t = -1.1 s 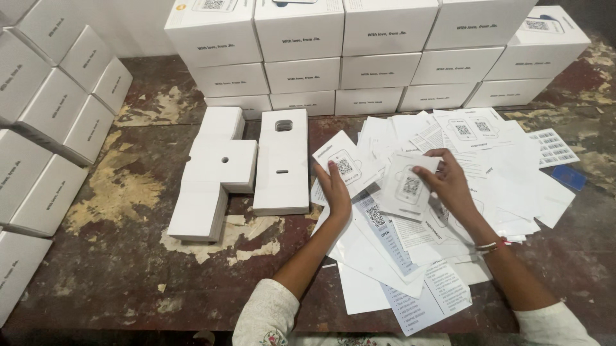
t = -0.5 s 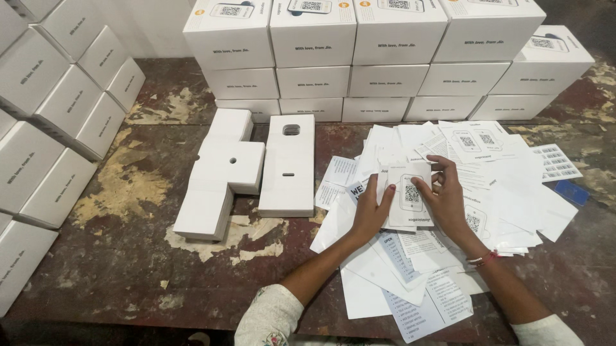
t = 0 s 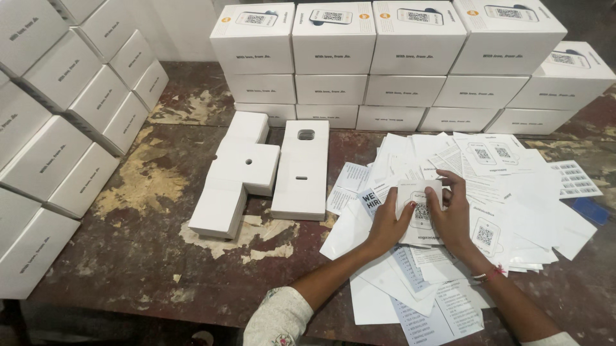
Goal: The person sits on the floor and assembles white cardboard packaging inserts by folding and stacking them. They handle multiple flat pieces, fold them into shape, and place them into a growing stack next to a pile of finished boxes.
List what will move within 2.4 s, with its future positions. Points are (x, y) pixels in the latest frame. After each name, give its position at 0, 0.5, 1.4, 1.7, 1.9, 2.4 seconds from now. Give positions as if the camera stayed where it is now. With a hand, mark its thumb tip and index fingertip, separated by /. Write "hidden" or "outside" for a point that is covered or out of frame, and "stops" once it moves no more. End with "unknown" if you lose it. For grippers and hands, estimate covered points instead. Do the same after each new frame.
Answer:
left hand: (413, 203)/(404, 192) (404, 198)/(401, 190) stops
right hand: (429, 192)/(440, 173) (427, 190)/(436, 179) (423, 193)/(429, 175) stops

